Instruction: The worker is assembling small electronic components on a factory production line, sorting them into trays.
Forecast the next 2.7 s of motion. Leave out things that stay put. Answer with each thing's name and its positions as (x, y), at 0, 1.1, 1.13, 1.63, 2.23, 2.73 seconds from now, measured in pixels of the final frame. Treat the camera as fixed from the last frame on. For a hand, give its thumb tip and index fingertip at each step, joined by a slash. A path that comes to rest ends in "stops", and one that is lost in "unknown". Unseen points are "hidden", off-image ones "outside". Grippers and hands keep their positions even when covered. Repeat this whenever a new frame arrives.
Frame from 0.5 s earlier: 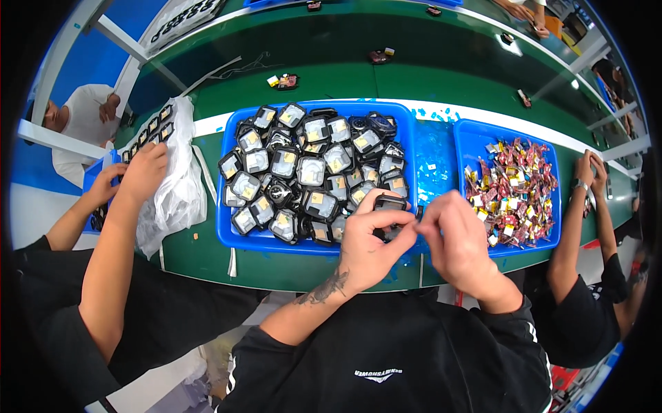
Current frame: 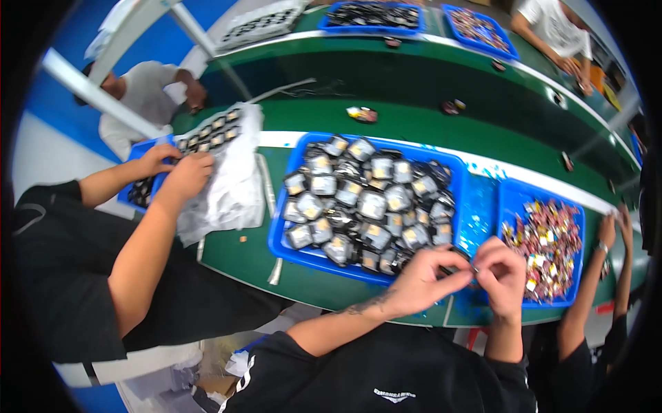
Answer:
small black square device casing: (451, 264) (457, 248) (457, 248) (455, 250) stops
left hand: (468, 278)/(470, 277) (448, 264)/(454, 232) (448, 264)/(454, 233) (444, 270)/(454, 236) (440, 258)/(446, 227) (442, 268)/(461, 257)
right hand: (476, 273)/(474, 262) (464, 262)/(464, 252) (464, 261)/(463, 252) (459, 261)/(462, 258) (470, 268)/(477, 252) (466, 274)/(466, 266)

